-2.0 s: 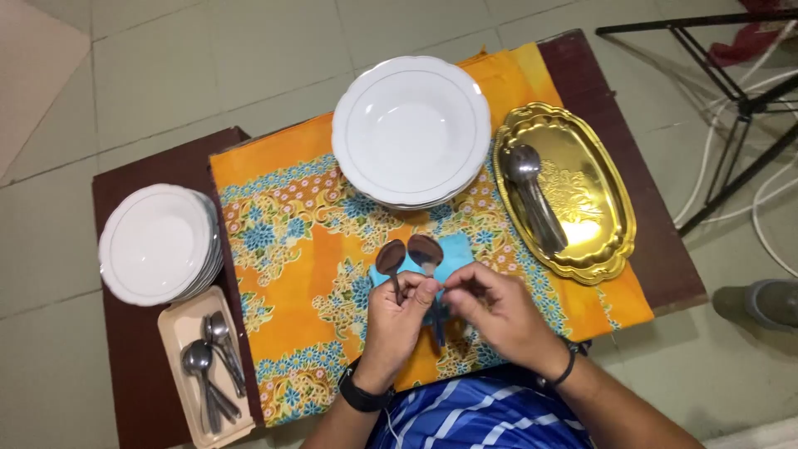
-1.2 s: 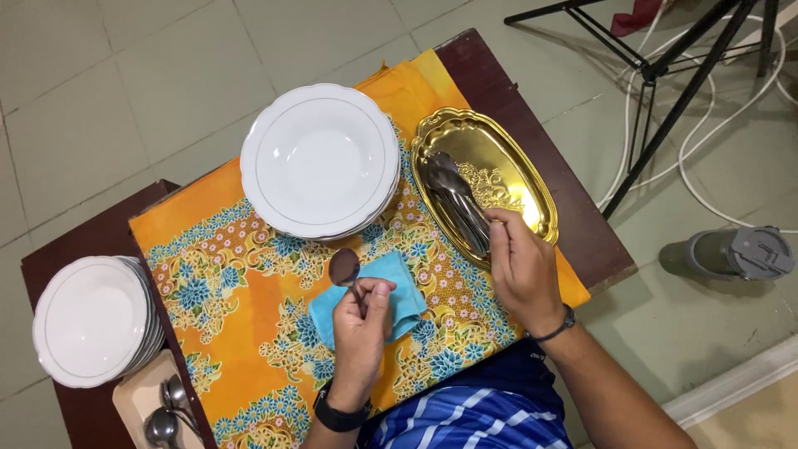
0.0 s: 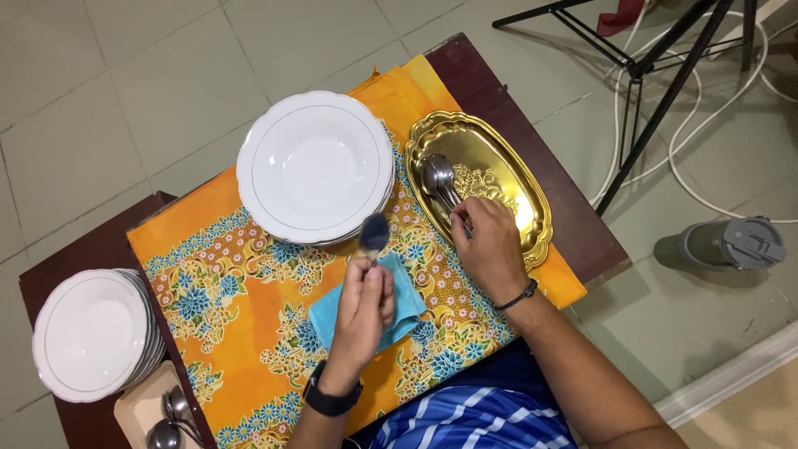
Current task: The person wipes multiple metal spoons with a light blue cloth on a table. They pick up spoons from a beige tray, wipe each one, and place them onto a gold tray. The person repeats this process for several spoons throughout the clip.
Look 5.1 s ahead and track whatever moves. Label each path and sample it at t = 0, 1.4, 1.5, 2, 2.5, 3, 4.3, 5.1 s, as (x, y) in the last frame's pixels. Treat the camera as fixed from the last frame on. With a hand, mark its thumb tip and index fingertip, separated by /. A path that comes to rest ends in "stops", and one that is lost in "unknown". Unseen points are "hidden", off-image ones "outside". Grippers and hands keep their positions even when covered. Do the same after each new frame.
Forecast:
light blue cloth: (389, 297) (350, 289) (354, 289) (334, 325) (318, 329) (331, 312) (343, 322) (334, 320)
metal spoon: (372, 256) (247, 325) (280, 323) (304, 330) hidden hidden (351, 310) (355, 316)
left hand: (377, 270)/(384, 282) (249, 342)/(271, 340) (282, 344)/(301, 339) (319, 347)/(335, 342) (346, 354)/(352, 382) (335, 335)/(358, 352) (347, 338)/(359, 357) (345, 342)/(365, 352)
right hand: (454, 217)/(456, 218) (383, 266)/(384, 256) (386, 267)/(392, 250) (379, 314)/(374, 297) (349, 359)/(352, 341) (350, 341)/(339, 307) (365, 351)/(357, 328) (358, 348)/(348, 326)

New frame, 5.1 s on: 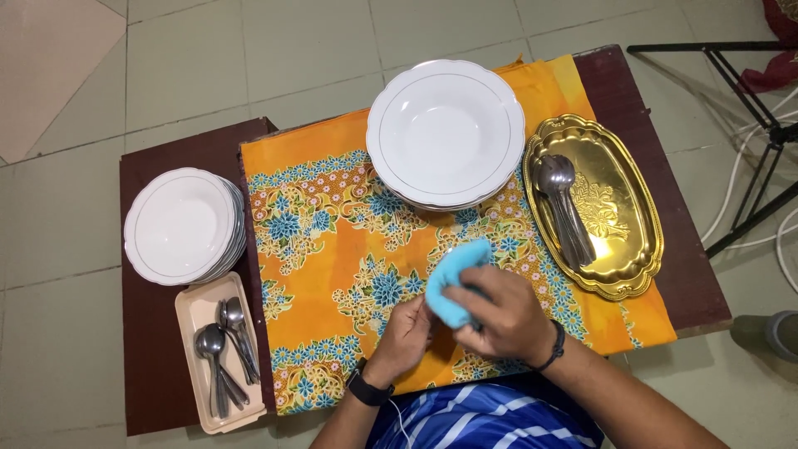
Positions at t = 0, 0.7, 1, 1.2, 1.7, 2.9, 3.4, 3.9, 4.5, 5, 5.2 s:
light blue cloth: (454, 278) (467, 249) (470, 259) (446, 270) (446, 258) (473, 255) (452, 276) (441, 279) (462, 264) (468, 277) (498, 257)
metal spoon: (443, 284) (445, 290) (443, 290) hidden hidden (436, 292) (431, 301) (430, 278) (438, 292) (459, 283) (470, 301)
left hand: (432, 306)/(443, 322) (442, 302)/(450, 323) (439, 302)/(447, 325) (433, 301)/(440, 323) (442, 306)/(447, 323) (432, 310)/(447, 314) (434, 306)/(436, 321) (428, 303)/(431, 326) (435, 305)/(447, 315) (457, 312)/(462, 323) (462, 325)/(473, 325)
right hand: (447, 315)/(446, 290) (465, 278)/(462, 256) (474, 285)/(472, 278) (440, 302)/(441, 284) (432, 309)/(443, 288) (470, 273)/(471, 249) (444, 297)/(448, 273) (444, 307)/(439, 284) (464, 293)/(461, 268) (466, 290)/(483, 290) (497, 261)/(516, 268)

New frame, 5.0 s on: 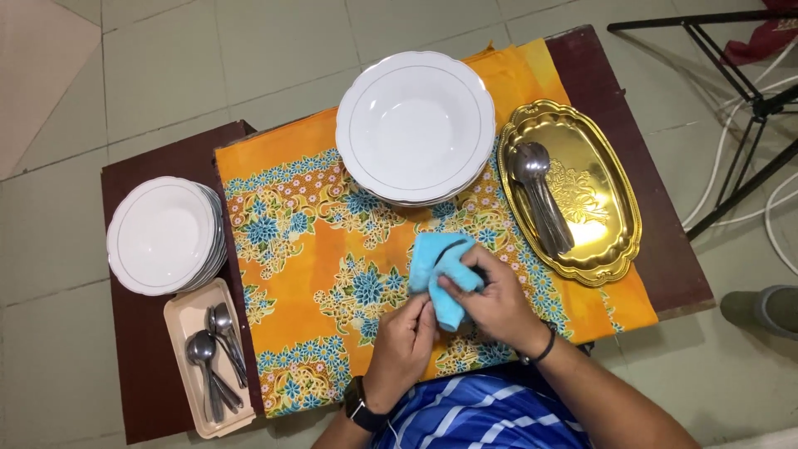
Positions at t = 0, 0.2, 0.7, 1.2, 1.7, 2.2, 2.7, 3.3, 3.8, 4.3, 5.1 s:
light blue cloth: (443, 271) (471, 249) (448, 271) (462, 262) (448, 279) (449, 275) (437, 284) (414, 351) (413, 353) (402, 363) (405, 366)
metal spoon: (435, 277) (446, 294) (457, 252) (473, 249) (467, 245) (466, 245) (456, 234) (399, 283) (397, 292) (380, 297) (366, 282)
left hand: (433, 306)/(440, 316) (438, 319)/(451, 318) (432, 324)/(434, 342) (429, 318)/(440, 316) (432, 316)/(432, 339) (420, 323)/(417, 311) (419, 317)/(416, 308) (395, 291)/(412, 292) (396, 299)/(408, 302) (379, 300)/(392, 301) (366, 284)/(370, 288)
right hand: (441, 284)/(458, 283) (470, 253)/(490, 259) (446, 275)/(461, 276) (460, 265)/(480, 271) (443, 288)/(469, 288) (445, 281)/(466, 283) (431, 293)/(456, 293) (407, 363)/(434, 343) (406, 365)/(431, 341) (395, 377)/(416, 353) (396, 383)/(409, 361)

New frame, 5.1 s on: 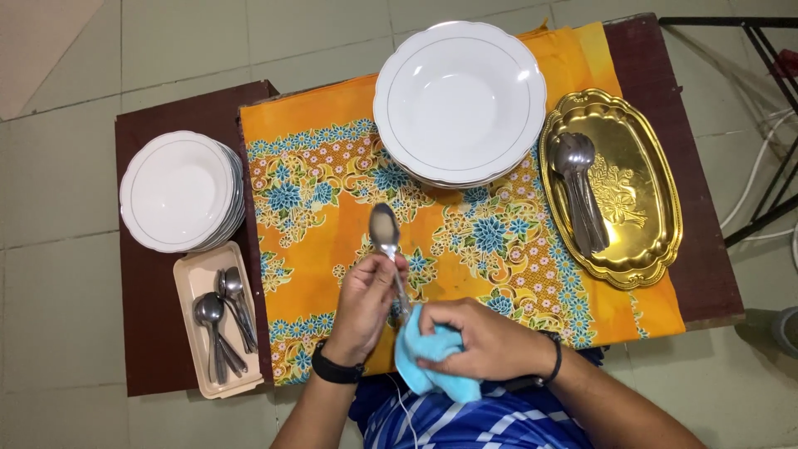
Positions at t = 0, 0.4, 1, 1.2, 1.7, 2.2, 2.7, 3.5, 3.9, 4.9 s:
light blue cloth: (430, 352) (448, 304) (427, 317) (421, 328) (432, 306) (424, 332) (425, 295) (433, 281) stops
metal spoon: (393, 262) (384, 264) (403, 267) (392, 263) (396, 263) (386, 258) (394, 256) (323, 251) (411, 262) (589, 183)
left hand: (393, 265)/(397, 269) (383, 261)/(389, 266) (416, 268)/(413, 279) (399, 260)/(397, 274) (406, 266)/(404, 274) (388, 252)/(386, 260) (402, 258)/(401, 270) (316, 231)/(320, 239) (411, 249)/(411, 260) (490, 253)/(487, 232)
right hand: (420, 368)/(436, 347) (447, 305)/(454, 302) (429, 323)/(435, 316) (429, 334)/(435, 327) (438, 317)/(433, 304) (430, 334)/(424, 326) (428, 309)/(424, 294) (473, 242)/(476, 218) (464, 270)/(454, 261) (576, 214)/(585, 208)

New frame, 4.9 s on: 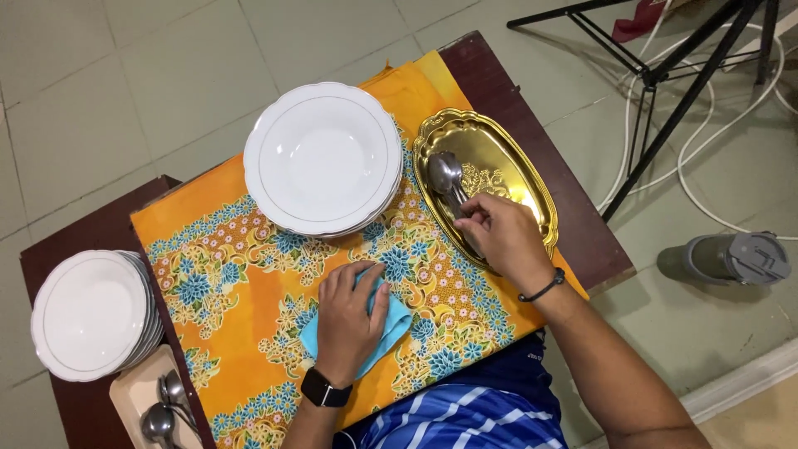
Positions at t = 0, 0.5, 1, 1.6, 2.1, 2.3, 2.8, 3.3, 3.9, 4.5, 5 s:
oval gold tray: (486, 187) (486, 187) (486, 187) (487, 192) (477, 197) (469, 209) (481, 214) stops
bunch of metal spoons: (160, 427) (160, 427) (160, 427) (160, 427) (160, 427) (160, 427) (160, 427) (160, 427) outside (163, 448) outside
left hand: (386, 287)/(382, 267) (384, 287)/(380, 267) (384, 286)/(380, 266) (420, 259)/(420, 238) (438, 214)/(430, 200) (435, 229)/(426, 213) (357, 355)/(368, 337) outside outside outside outside
right hand: (456, 225)/(462, 217) (447, 222)/(470, 221) (447, 212)/(465, 186) (533, 177)/(534, 161) (535, 179)/(533, 165) (524, 194)/(523, 178) (389, 283)/(383, 268) outside outside/(188, 435) (202, 448)/(192, 435) (204, 446)/(195, 433)

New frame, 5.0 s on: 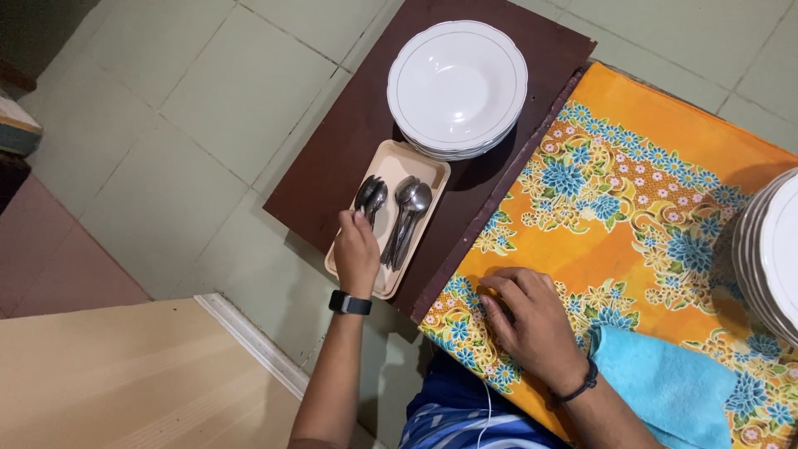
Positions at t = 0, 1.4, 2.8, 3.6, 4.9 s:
light blue cloth: (662, 385) (662, 385) (662, 385) (662, 385) (649, 356)
bunch of metal spoons: (367, 210) (606, 348) (354, 231) (375, 212) (598, 291)
small metal spoons: hidden (371, 224) (371, 224) (385, 217) (604, 305)
left hand: (358, 216)/(361, 222) (643, 361)/(650, 375) (358, 241)/(353, 249) (375, 222)/(368, 231) (635, 324)/(630, 354)
right hand: (481, 301)/(480, 283) (704, 365)/(701, 336) (525, 332)/(520, 311) (500, 317)/(498, 310) (616, 398)/(666, 350)

